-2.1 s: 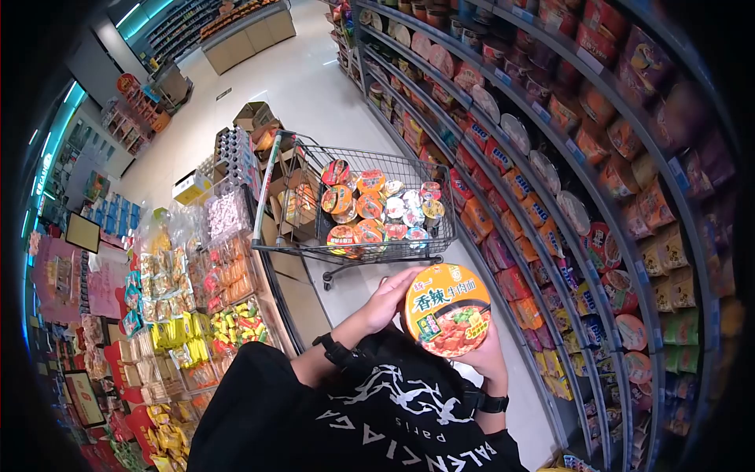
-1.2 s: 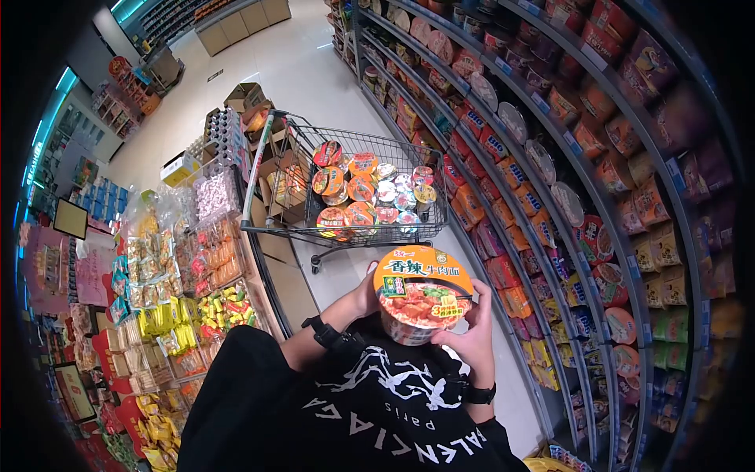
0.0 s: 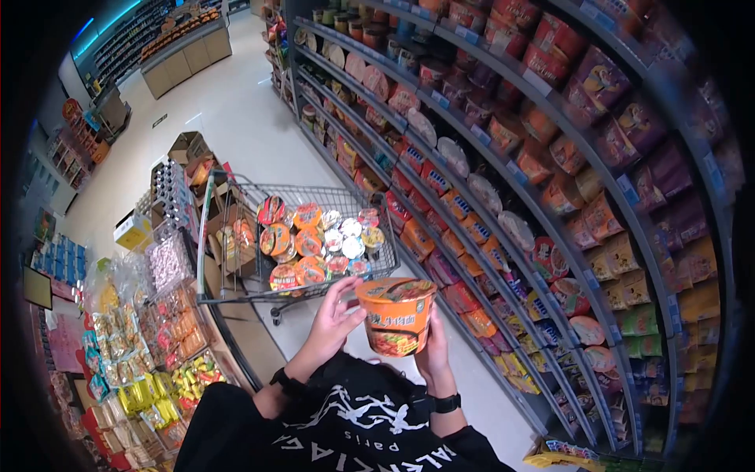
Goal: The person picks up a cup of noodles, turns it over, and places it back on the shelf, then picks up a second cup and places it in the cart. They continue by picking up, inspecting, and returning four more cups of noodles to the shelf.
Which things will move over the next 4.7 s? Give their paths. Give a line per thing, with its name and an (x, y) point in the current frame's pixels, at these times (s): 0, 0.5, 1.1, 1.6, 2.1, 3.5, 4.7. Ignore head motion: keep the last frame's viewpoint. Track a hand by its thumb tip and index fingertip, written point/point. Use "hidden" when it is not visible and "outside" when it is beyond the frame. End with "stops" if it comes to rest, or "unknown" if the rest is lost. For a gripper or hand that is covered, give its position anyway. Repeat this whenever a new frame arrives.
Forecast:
orange noodle cup with green label: (395, 315) (388, 252) (392, 200) (488, 138) (509, 119) stops
wire shopping cart: (297, 244) (297, 244) (297, 244) (297, 244) (297, 244) (298, 251) (315, 253)
left hand: (364, 311)/(356, 278) (350, 236)/(362, 229) (358, 200)/(360, 182) (361, 201)/(361, 193) (356, 196)/(351, 187) (290, 272)/(283, 268) (330, 218)/(313, 205)
right hand: (435, 310)/(419, 293) (398, 268)/(429, 239) (370, 204)/(412, 188) (458, 136)/(513, 134) (494, 106)/(536, 123) (390, 236)/(406, 226) (398, 253)/(403, 241)

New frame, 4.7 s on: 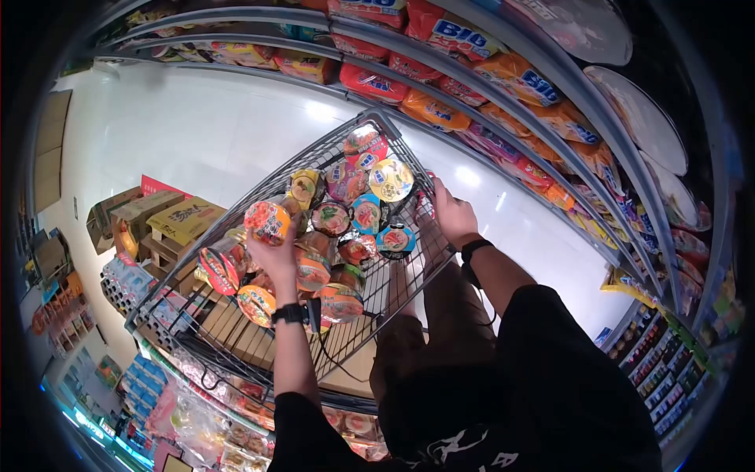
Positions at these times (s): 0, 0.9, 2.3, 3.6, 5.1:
yellow-lidded tomato noodle cup: (270, 222) (318, 384) outside outside (619, 448)
wire shopping cart: (309, 250) (298, 256) (301, 288) stops
left hand: (291, 225)/(250, 226) (362, 406)/(275, 396) outside outside outside

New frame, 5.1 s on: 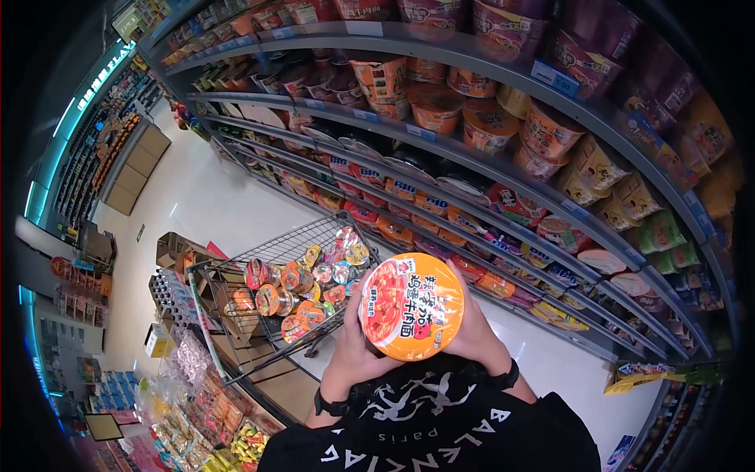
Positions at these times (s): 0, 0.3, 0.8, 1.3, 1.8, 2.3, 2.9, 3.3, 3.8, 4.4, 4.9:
yellow-lidded tomato noodle cup: (410, 307) (397, 313) (389, 311) (374, 298) (422, 252) (478, 117) (492, 114) (489, 110) (489, 103) stops
left hand: (411, 357)/(358, 286) (372, 332)/(363, 286) (381, 334)/(343, 291) (377, 332)/(355, 289) (401, 334)/(375, 275) (387, 334)/(373, 302) (361, 336)/(346, 313) (358, 338)/(343, 318) (331, 340)/(316, 329) (286, 319)/(289, 331) (289, 326)/(290, 332)
right hand: (418, 338)/(447, 260) (430, 350)/(433, 277) (438, 318)/(419, 281) (415, 351)/(413, 279) (401, 305)/(470, 226) (451, 140)/(520, 110) (480, 124)/(522, 107) (479, 129)/(504, 105) (431, 253)/(428, 235) (406, 286)/(405, 283) (316, 300)/(322, 297)

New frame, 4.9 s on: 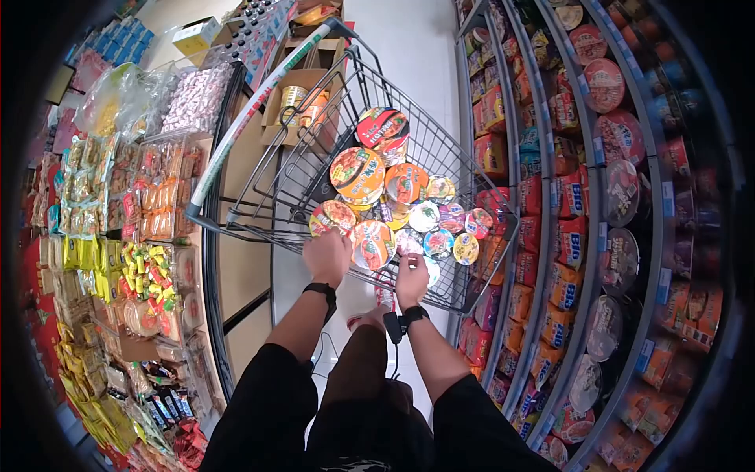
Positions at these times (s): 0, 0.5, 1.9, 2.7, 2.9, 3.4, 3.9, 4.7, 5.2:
orange noodle cup with swirl lid: (372, 244) (372, 244) (363, 266) (447, 310) (495, 379) outside outside outside outside
wire shopping cart: (369, 195) (369, 199) (366, 224) (380, 220) (392, 216) (396, 234) stops
left hand: (344, 238)/(336, 242) (342, 241)/(336, 244) (335, 257)/(328, 261) (338, 257)/(330, 258) (343, 263)/(333, 258) outside/(541, 451) outside outside outside
right hand: (405, 256)/(409, 257) (392, 260)/(402, 266) (375, 279)/(375, 286) (458, 333)/(459, 339) (497, 400)/(500, 403) outside outside outside/(618, 467) outside/(600, 452)

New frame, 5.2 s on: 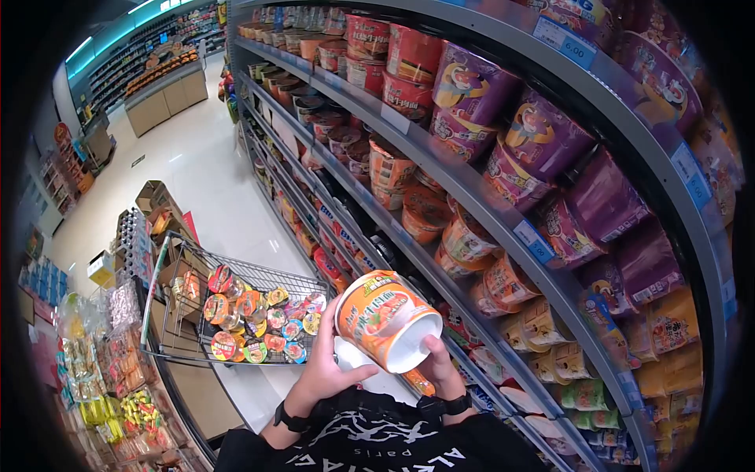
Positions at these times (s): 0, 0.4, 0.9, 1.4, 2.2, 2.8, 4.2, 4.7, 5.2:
orange noodle cup with swirl lid: (388, 321) (394, 350) (362, 354) (370, 350) (368, 314) (370, 271) (410, 208) (424, 197) (423, 195)
left hand: (378, 373)/(341, 296) (373, 400)/(348, 342) (373, 395)/(306, 325) (370, 384)/(312, 308) (331, 347)/(325, 298) (378, 314)/(325, 256) (431, 237)/(383, 190) (434, 217)/(391, 178) (348, 332)/(348, 313)
right hand: (420, 342)/(405, 311) (409, 364)/(396, 298) (389, 389)/(427, 319) (390, 383)/(387, 338) (380, 344)/(397, 277) (375, 326)/(413, 244) (422, 275)/(428, 252) (417, 303)/(420, 285) (383, 331)/(385, 313)

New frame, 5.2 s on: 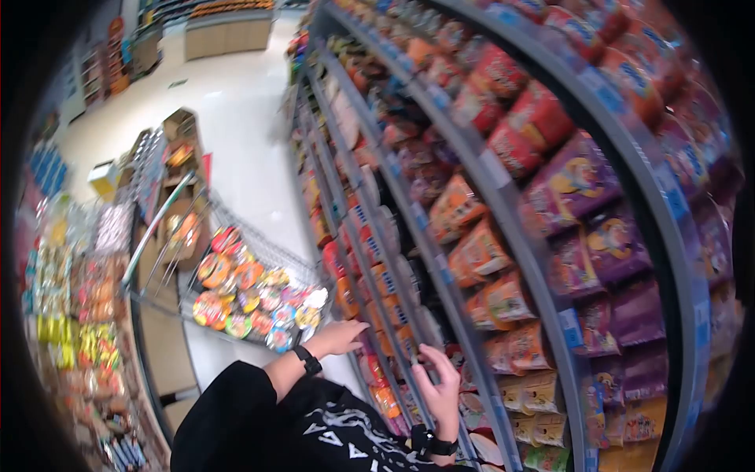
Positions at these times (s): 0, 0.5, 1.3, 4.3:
wire shopping cart: (234, 281) (234, 281) (234, 279) (247, 317)
left hand: (359, 348)/(364, 328) (202, 336)/(183, 321) (192, 326)/(191, 322) (222, 378)/(222, 372)
right hand: (417, 367)/(423, 351) (325, 362)/(328, 352) (289, 339)/(293, 341) (273, 313)/(276, 314)

